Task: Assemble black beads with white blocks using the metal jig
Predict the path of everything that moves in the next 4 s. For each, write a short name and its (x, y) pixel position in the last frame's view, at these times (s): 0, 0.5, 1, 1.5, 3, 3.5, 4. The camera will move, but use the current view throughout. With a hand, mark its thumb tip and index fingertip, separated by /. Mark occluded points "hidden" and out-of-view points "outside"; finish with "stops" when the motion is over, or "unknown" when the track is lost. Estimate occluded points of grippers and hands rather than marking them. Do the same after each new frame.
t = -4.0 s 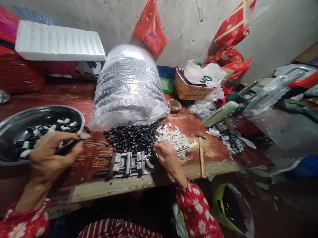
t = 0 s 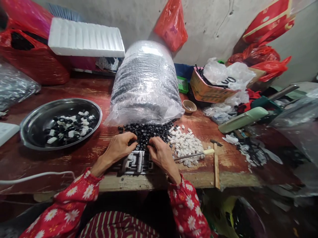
left hand: (135, 143)/(136, 141) (130, 157)/(135, 156) (132, 157)/(135, 154) (133, 157)/(134, 153) (137, 171)/(139, 170) (125, 177)/(128, 176) (131, 171)/(133, 170)
right hand: (150, 146)/(148, 146) (149, 157)/(148, 158) (147, 156)/(147, 157) (178, 146)/(176, 148) (137, 200)/(139, 199) (155, 200)/(152, 204) (178, 148)/(174, 148)

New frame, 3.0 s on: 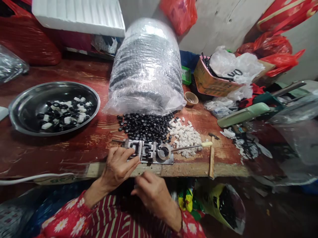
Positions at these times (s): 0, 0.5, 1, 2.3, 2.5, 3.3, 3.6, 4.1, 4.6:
left hand: (137, 160)/(139, 159) (125, 165)/(128, 164) (131, 159)/(134, 159) (130, 158)/(133, 158) (129, 159)/(133, 158) (138, 158)/(141, 154) stops
right hand: (136, 186)/(138, 185) (153, 186)/(150, 190) (178, 140)/(174, 139) (154, 155)/(150, 156) (141, 155)/(140, 158) (170, 145)/(167, 145) (176, 135)/(173, 133) (173, 134)/(171, 134) (167, 135)/(165, 134)

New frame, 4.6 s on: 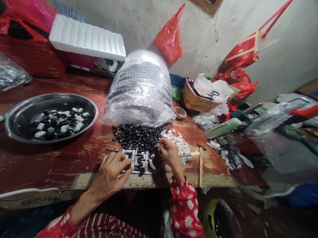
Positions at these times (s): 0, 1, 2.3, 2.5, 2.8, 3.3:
metal jig lever with cream handle: (183, 156) (183, 156) (165, 202) (164, 202) (159, 202) (154, 203)
left hand: (129, 167)/(132, 162) (127, 160)/(129, 152) (128, 166)/(131, 150) (127, 168)/(127, 146) (128, 173)/(127, 147) (129, 172)/(127, 148)
right hand: (158, 145)/(157, 144) (156, 147)/(156, 146) (167, 213)/(157, 211) (167, 214)/(158, 215) (161, 217)/(153, 220) (154, 220)/(146, 225)

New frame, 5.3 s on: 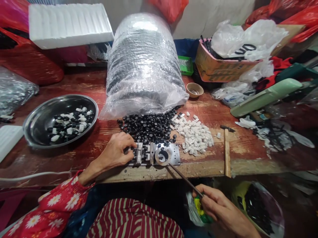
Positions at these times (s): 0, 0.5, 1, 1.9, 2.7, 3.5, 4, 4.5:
metal jig lever with cream handle: (191, 185) (178, 191) (180, 190) (184, 187) (181, 191) (176, 197) (172, 197) (169, 197)
left hand: (130, 150)/(135, 148) (130, 149)/(132, 148) (129, 159)/(131, 154) (130, 157)/(132, 159) (129, 159)/(132, 159) (136, 166)/(133, 142) (136, 168)/(133, 142) (130, 159)/(133, 147)
right hand: (200, 195)/(193, 199) (189, 208)/(180, 211) unknown

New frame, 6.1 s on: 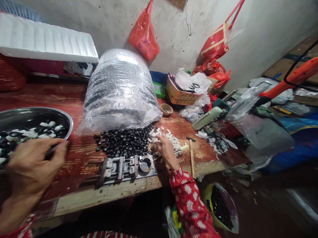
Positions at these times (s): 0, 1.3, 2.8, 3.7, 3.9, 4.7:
left hand: (74, 146)/(72, 144) (115, 156)/(116, 156) (124, 151)/(126, 150) (117, 118)/(117, 107) (118, 115)/(118, 103) (115, 114)/(120, 103)
right hand: (157, 142)/(154, 138) (151, 143)/(148, 142) (150, 142)/(147, 142) (135, 123)/(132, 122) (134, 122)/(132, 122) unknown

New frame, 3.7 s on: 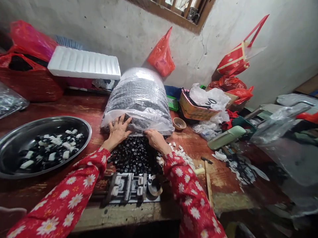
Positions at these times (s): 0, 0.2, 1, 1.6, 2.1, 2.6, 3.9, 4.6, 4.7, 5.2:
left hand: (130, 130)/(131, 119) (131, 126)/(132, 115) (129, 126)/(134, 115) (123, 146)/(126, 142) (133, 150)/(133, 150) (120, 181)/(123, 178) (116, 191)/(120, 186) (117, 192)/(123, 188) (117, 192)/(124, 187) (117, 190)/(120, 188)

